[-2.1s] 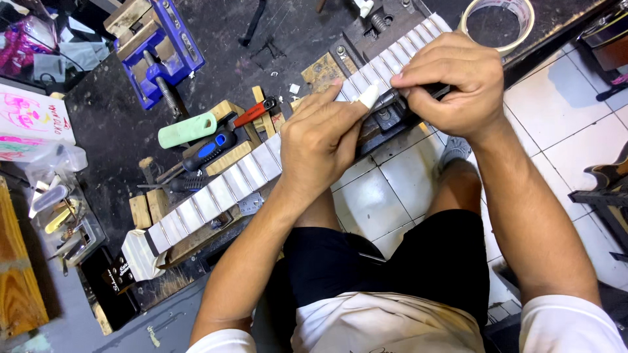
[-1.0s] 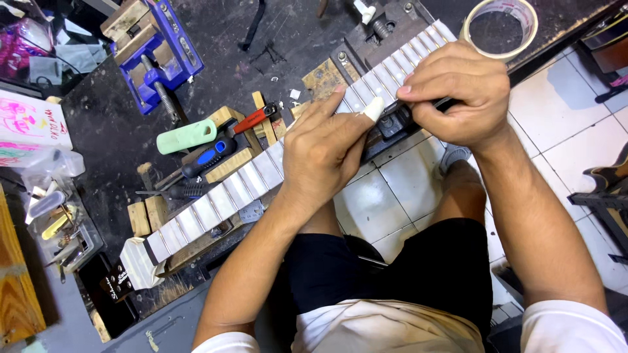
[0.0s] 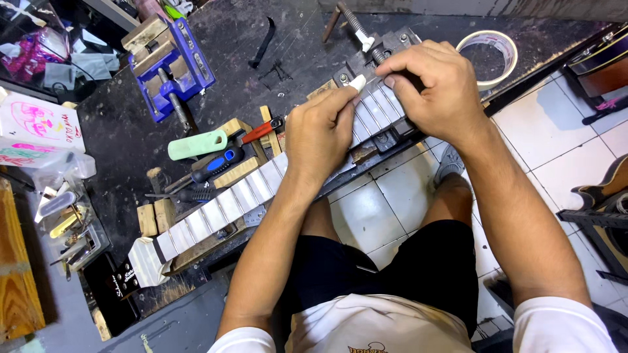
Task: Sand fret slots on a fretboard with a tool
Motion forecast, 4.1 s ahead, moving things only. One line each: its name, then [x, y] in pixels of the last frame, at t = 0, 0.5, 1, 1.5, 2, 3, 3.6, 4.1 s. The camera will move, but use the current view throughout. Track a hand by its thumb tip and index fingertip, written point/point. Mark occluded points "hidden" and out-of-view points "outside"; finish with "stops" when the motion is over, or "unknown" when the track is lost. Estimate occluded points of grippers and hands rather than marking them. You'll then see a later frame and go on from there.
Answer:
small flat metal fret file: [376, 80] [377, 82] [381, 90] [380, 90] [388, 102] [390, 105] stops
left hand: [354, 98]/[357, 94] [353, 100]/[357, 97] [360, 111]/[362, 107] [359, 111]/[363, 109] [358, 118]/[366, 122] [358, 119]/[367, 114] [369, 120]/[376, 118] [374, 118]/[378, 117]
right hand: [390, 74]/[381, 72] [396, 72]/[380, 79] [402, 80]/[385, 88] [399, 78]/[385, 88] [405, 87]/[393, 96] [398, 100]/[401, 99] [407, 101]/[404, 107] [408, 109]/[404, 107]

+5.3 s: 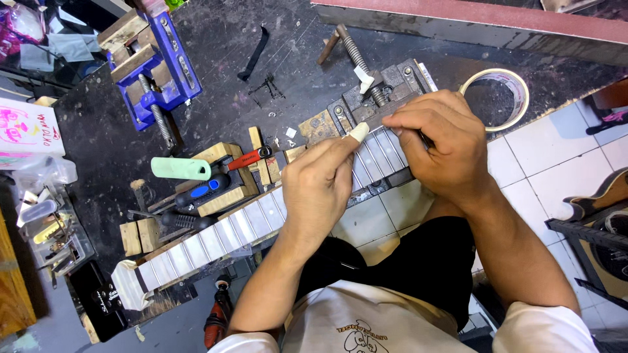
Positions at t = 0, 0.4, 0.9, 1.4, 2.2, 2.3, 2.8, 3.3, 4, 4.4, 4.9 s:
small flat metal fret file: [380, 127] [379, 130] [380, 131] [381, 131] [387, 145] [386, 144] [390, 154] [393, 155] [397, 165] [397, 165] [400, 170]
left hand: [345, 147]/[361, 138] [348, 152]/[362, 149] [349, 155]/[364, 148] [349, 155]/[364, 150] [356, 165]/[370, 161] [355, 164]/[369, 159] [359, 172]/[373, 168] [361, 174]/[374, 171] [364, 179]/[374, 179] [365, 178]/[376, 176] [362, 182]/[381, 177]
right hand: [405, 117]/[386, 121] [401, 116]/[388, 132] [400, 118]/[389, 132] [400, 120]/[389, 134] [400, 132]/[395, 143] [400, 131]/[392, 142] [403, 140]/[398, 148] [401, 144]/[398, 154] [407, 150]/[409, 163] [407, 152]/[408, 162] [410, 160]/[412, 166]

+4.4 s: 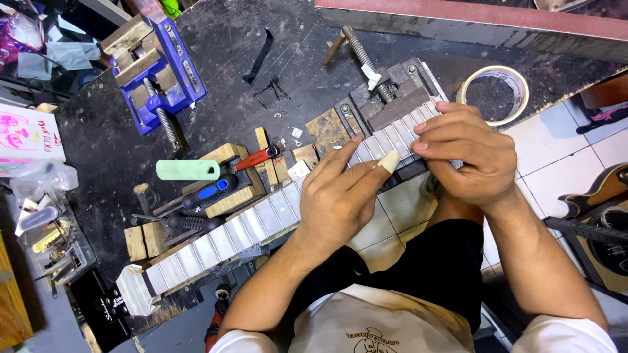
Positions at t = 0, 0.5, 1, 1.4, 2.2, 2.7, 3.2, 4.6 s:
small flat metal fret file: [408, 157] [411, 162] [413, 166] [413, 165] [412, 167] [420, 163] [356, 216] [259, 257]
left hand: [378, 170]/[388, 169] [375, 174]/[393, 169] [379, 177]/[393, 175] [381, 179]/[392, 176] [381, 178]/[389, 178] [378, 178]/[388, 166] [375, 190]/[376, 172] [362, 195]/[380, 176]
right hand: [417, 145]/[419, 154] [420, 152]/[423, 158] [422, 155]/[425, 161] [421, 155]/[426, 162] [422, 154]/[424, 163] [434, 157]/[439, 160] [373, 216]/[368, 214] [267, 265]/[247, 260]

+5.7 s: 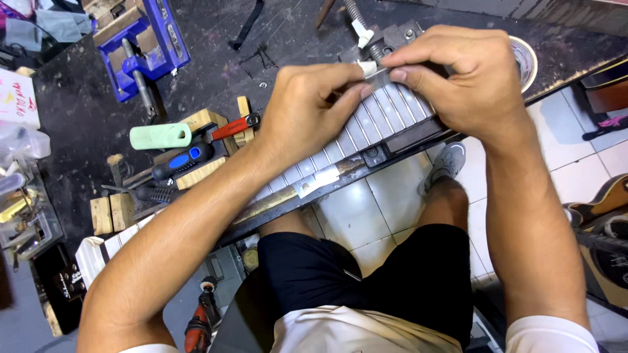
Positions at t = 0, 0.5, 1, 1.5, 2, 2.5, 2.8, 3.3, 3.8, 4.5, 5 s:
small flat metal fret file: [384, 71] [388, 69] [393, 68] [393, 72] [404, 94] [403, 96] [404, 96] [409, 117] [412, 115] [414, 118] [415, 123]
left hand: [373, 87]/[372, 81] [372, 92]/[376, 78] [370, 94]/[378, 76] [367, 99]/[377, 86] [378, 114]/[386, 105] [378, 114]/[386, 108] [379, 118]/[386, 108] [378, 128]/[378, 130] [381, 133]/[380, 129] [379, 130]/[382, 130] [384, 130]/[385, 134]
right hand: [387, 67]/[385, 59] [386, 68]/[386, 59] [402, 64]/[397, 61] [405, 64]/[397, 69] [414, 84]/[410, 91] [415, 85]/[411, 93] [411, 87]/[412, 94] [425, 103]/[419, 113] [425, 103]/[422, 109] [423, 107]/[425, 113] [432, 114]/[425, 125]

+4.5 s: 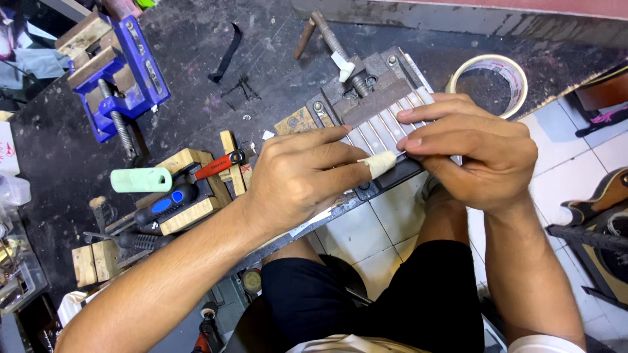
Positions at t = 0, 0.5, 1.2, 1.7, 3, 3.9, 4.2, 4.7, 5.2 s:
small flat metal fret file: [402, 154] [404, 158] [403, 158] [388, 101] [399, 123] [410, 144] [409, 143] [416, 154] [415, 154]
left hand: [365, 171]/[369, 169] [371, 167]/[373, 172] [372, 171]/[381, 171] [363, 124]/[370, 111] [371, 145]/[375, 142] [385, 164]/[380, 163] [381, 163]/[384, 160] [387, 171]/[389, 171] [388, 166]/[388, 173]
right hand: [411, 140]/[413, 148] [421, 146]/[415, 158] [414, 148]/[415, 158] [392, 93]/[393, 90] [407, 107]/[406, 120] [422, 125]/[418, 137] [424, 124]/[418, 137] [432, 139]/[428, 146] [428, 141]/[427, 148]

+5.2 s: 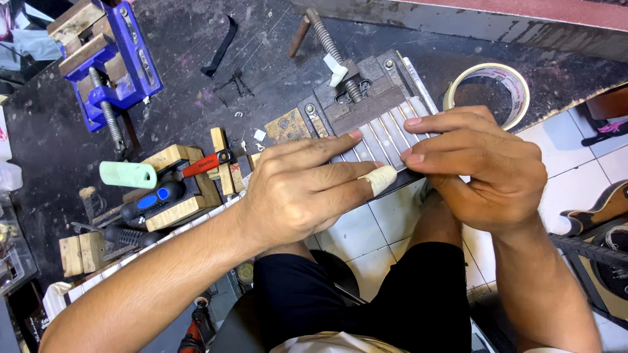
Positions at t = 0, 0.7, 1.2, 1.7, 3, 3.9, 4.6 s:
small flat metal fret file: [402, 169] [403, 168] [388, 104] [385, 108] [393, 123] [402, 138] [412, 151]
left hand: [372, 180]/[373, 187] [380, 187]/[369, 191] [362, 119]/[359, 131] [362, 124]/[355, 136] [369, 139]/[359, 152] [381, 153]/[367, 158] [380, 165]/[375, 169]
right hand: [418, 154]/[415, 162] [413, 158]/[415, 163] [402, 98]/[394, 94] [407, 92]/[394, 99] [406, 104]/[403, 118] [413, 120]/[413, 131] [430, 135]/[427, 148]

